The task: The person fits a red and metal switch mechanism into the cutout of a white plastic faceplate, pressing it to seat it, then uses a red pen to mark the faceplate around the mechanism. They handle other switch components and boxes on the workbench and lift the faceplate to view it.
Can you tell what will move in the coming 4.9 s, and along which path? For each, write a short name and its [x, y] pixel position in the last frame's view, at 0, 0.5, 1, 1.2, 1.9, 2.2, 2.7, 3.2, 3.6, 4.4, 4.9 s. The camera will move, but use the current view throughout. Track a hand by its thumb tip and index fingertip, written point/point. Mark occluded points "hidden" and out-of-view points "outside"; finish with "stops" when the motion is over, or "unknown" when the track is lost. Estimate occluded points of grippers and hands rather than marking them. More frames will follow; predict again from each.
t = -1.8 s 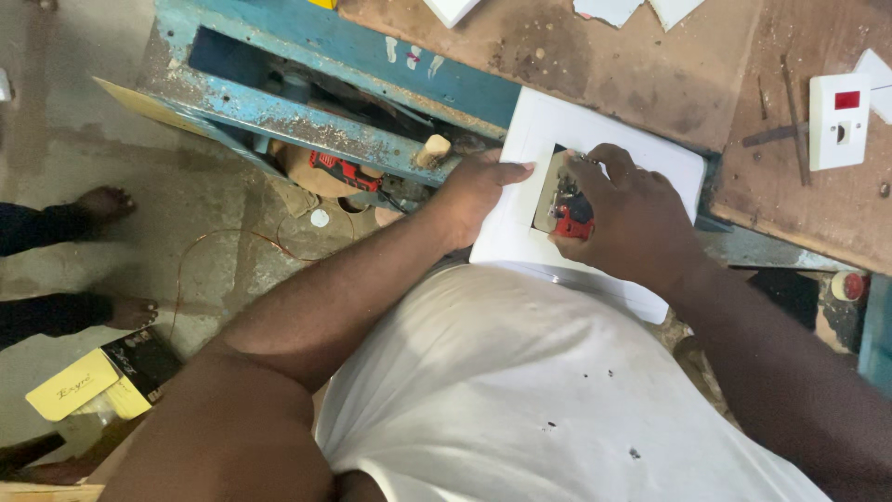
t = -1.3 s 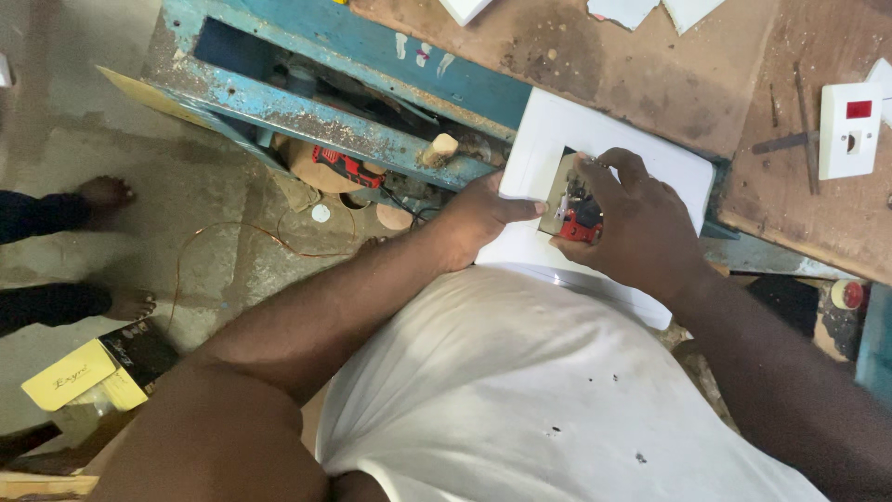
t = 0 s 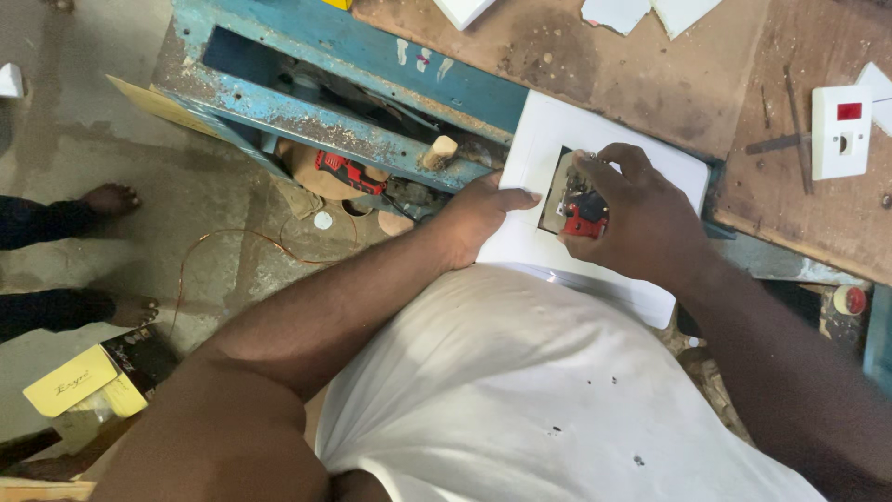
white plastic faceplate with two cutouts: [594, 208] [594, 206] [592, 206] [589, 208] [555, 210] [542, 204] [529, 202] [517, 196] [519, 195] [514, 197] [523, 200]
red and metal switch mechanism: [577, 201] [578, 199] [574, 201] [566, 201] [525, 196] [518, 194] [513, 195] [505, 193] stops
left hand: [534, 197]/[543, 186] [533, 193]/[549, 183] [535, 172]/[562, 182] [534, 182]/[545, 176] [500, 183]/[507, 160] [483, 182]/[490, 158] [467, 180]/[472, 157] [454, 173]/[459, 154] [455, 175]/[458, 154] [447, 176]/[453, 152] [461, 186]/[467, 157]
right hand: [571, 244]/[581, 162] [571, 244]/[577, 162] [550, 245]/[567, 174] [551, 256]/[564, 174] [516, 253]/[564, 156] [508, 249]/[567, 146] [501, 248]/[561, 144] [508, 236]/[553, 143] [506, 242]/[553, 146] [502, 245]/[538, 159] [502, 246]/[538, 157]

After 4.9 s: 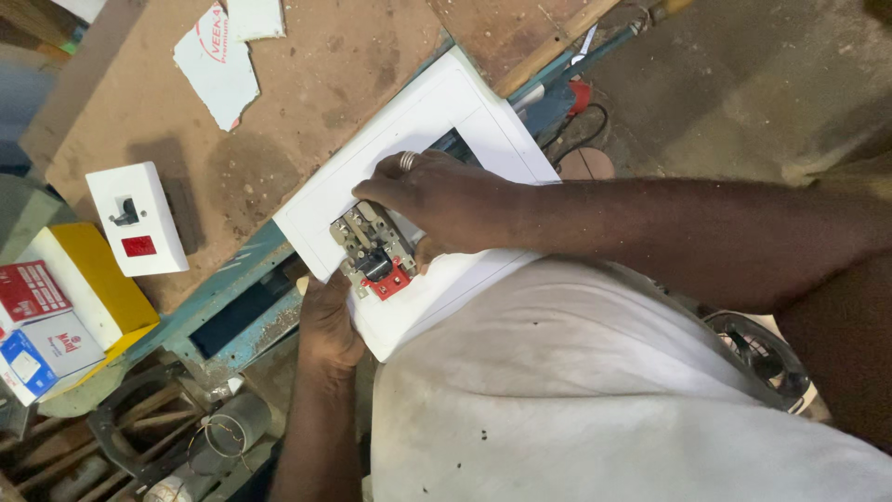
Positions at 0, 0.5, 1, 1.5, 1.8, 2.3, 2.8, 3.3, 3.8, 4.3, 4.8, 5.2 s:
white plastic faceplate with two cutouts: [418, 204] [421, 203] [429, 195] [445, 186] [450, 181] [450, 177] [451, 177] [450, 177] [444, 178] [409, 211] [398, 207] [415, 197]
red and metal switch mechanism: [372, 252] [374, 255] [379, 251] [480, 168] [480, 166] [480, 161] [487, 156] [481, 161] [475, 163] [425, 205] [413, 203] [417, 201]
left hand: [350, 275]/[349, 230] [348, 263]/[349, 226] [356, 250]/[358, 218] [372, 234]/[382, 219] [375, 231]/[387, 214] [374, 225]/[392, 207] [378, 224]/[396, 210] [385, 235]/[404, 216] [380, 241]/[400, 216] [347, 276]/[371, 258] [327, 267]/[356, 252] [345, 241]/[377, 216]
right hand: [424, 275]/[361, 197] [430, 286]/[344, 208] [424, 273]/[357, 235] [547, 186]/[482, 137] [543, 180]/[480, 135] [551, 171]/[494, 125] [555, 170]/[500, 124] [550, 174]/[491, 127] [540, 176]/[488, 133] [492, 210]/[439, 174] [476, 209]/[425, 175] [483, 207]/[436, 171]

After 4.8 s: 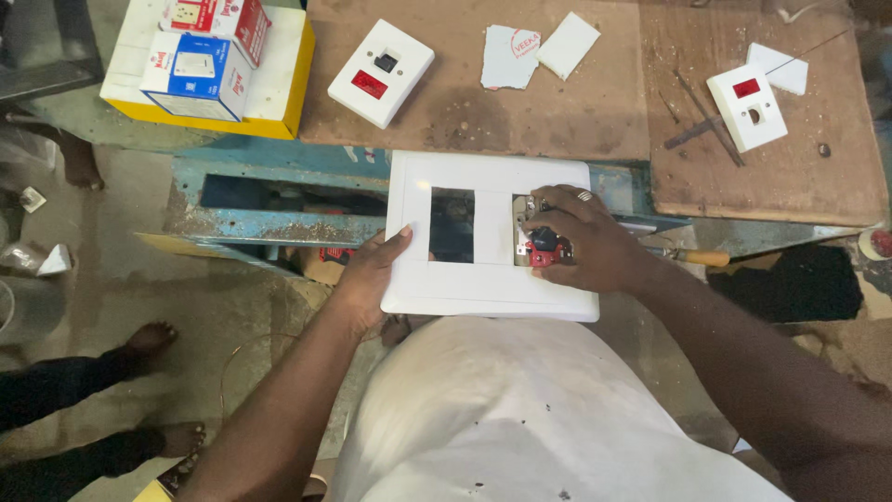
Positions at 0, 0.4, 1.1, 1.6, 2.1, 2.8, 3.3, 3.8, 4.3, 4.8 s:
white plastic faceplate with two cutouts: [492, 231] [497, 236] [505, 256] [505, 259] [502, 257] [489, 253] [485, 245] stops
left hand: [406, 228]/[422, 237] [419, 224]/[456, 227] [513, 242]/[527, 230] [504, 251]/[520, 241] [507, 265]/[529, 258] [343, 238]/[361, 247] [471, 237]/[448, 206] [504, 247]/[483, 216] [508, 251]/[482, 208] [494, 261]/[461, 209]
right hand: [540, 276]/[530, 227] [545, 278]/[537, 231] [547, 298]/[541, 239] [559, 294]/[552, 241] [595, 275]/[601, 246] [581, 270]/[575, 250] [576, 262]/[566, 242] [573, 259]/[560, 239] [565, 266]/[585, 225] [558, 271]/[555, 239]

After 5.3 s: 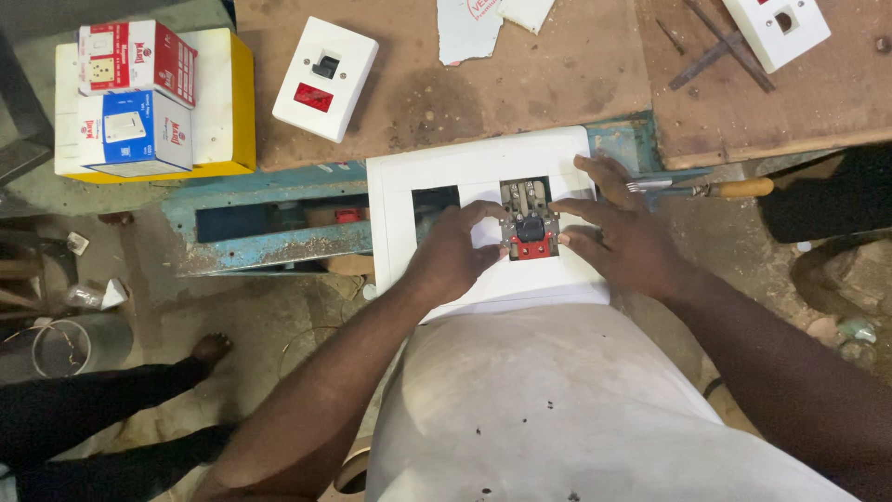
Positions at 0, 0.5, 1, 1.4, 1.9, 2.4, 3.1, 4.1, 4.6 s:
left hand: [502, 252]/[501, 218] [496, 235]/[464, 206] [506, 236]/[475, 204] [509, 237]/[482, 204] [507, 238]/[476, 210] stops

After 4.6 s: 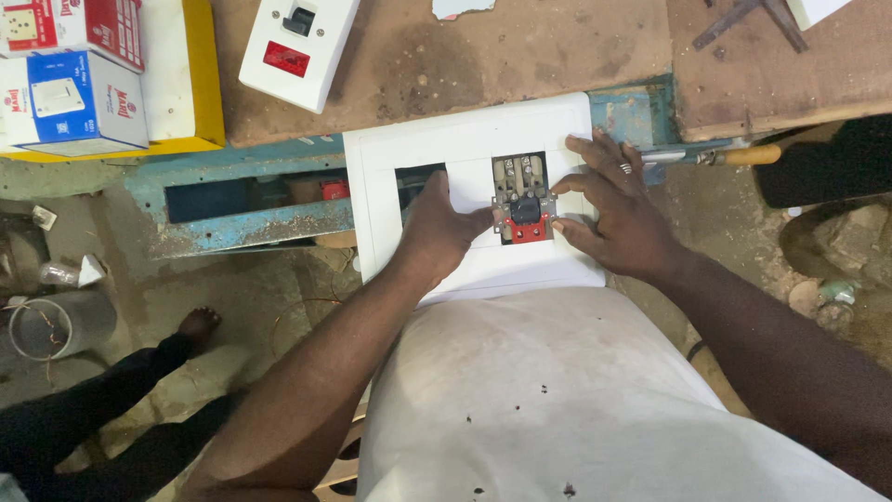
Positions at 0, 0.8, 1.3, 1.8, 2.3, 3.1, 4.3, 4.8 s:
red and metal switch mechanism: [524, 201] [520, 196] [540, 185] [496, 211] [502, 213] [492, 209] [476, 210] [478, 210]
short dark hacksaw blade: [726, 22] [726, 22] [726, 22] [726, 22] [726, 22] [726, 22] [726, 22] [745, 33]
left hand: [500, 212]/[470, 182] [492, 203]/[465, 182] [484, 191]/[451, 162] [470, 165]/[506, 162] [491, 181]/[498, 158] [492, 204]/[454, 151] [480, 209]/[442, 157] [482, 204]/[450, 157]
right hand: [560, 227]/[560, 194] [529, 210]/[527, 196] [570, 166]/[552, 162] [539, 250]/[538, 197] [539, 248]/[545, 211] [535, 245]/[535, 219] [653, 100]/[679, 44] [676, 116]/[688, 96]

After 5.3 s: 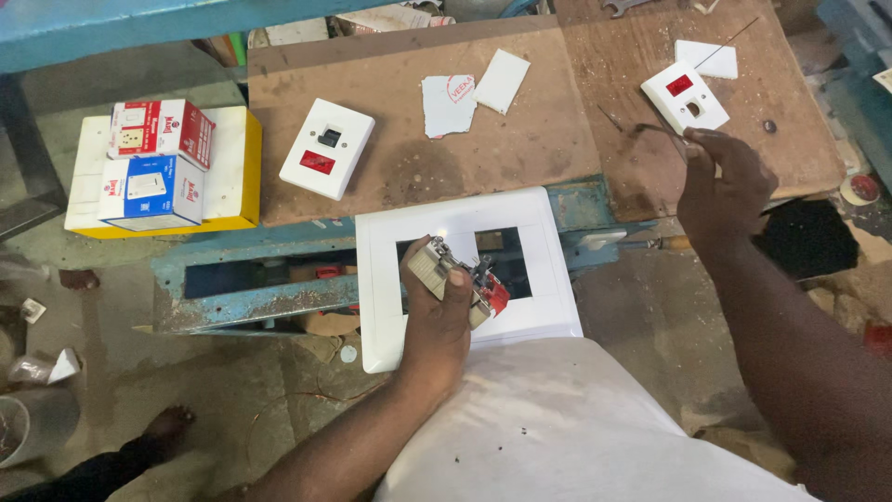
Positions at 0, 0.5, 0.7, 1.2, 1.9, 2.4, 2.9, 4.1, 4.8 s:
red and metal switch mechanism: [456, 280] [466, 278] [459, 274] [452, 274] [450, 274] [445, 269] [437, 271] [427, 281] [429, 282]
short dark hacksaw blade: [672, 138] [664, 147] [600, 209] [531, 309] [525, 306] [512, 289] [500, 289] [518, 304] [525, 294]
left hand: [453, 267]/[432, 242] [459, 268]/[444, 237] [454, 264]/[432, 233] [458, 277]/[415, 235] [465, 281]/[412, 237] [484, 275]/[404, 238] [472, 283]/[390, 246] [474, 312]/[380, 259] [452, 301]/[382, 253]
right hand: [705, 141]/[699, 137] [694, 134]/[690, 131] [612, 222]/[611, 230] [530, 321]/[513, 288] [523, 319]/[508, 287] [526, 305]/[507, 267] [510, 307]/[493, 273] [504, 323]/[489, 289] [512, 312]/[503, 297]

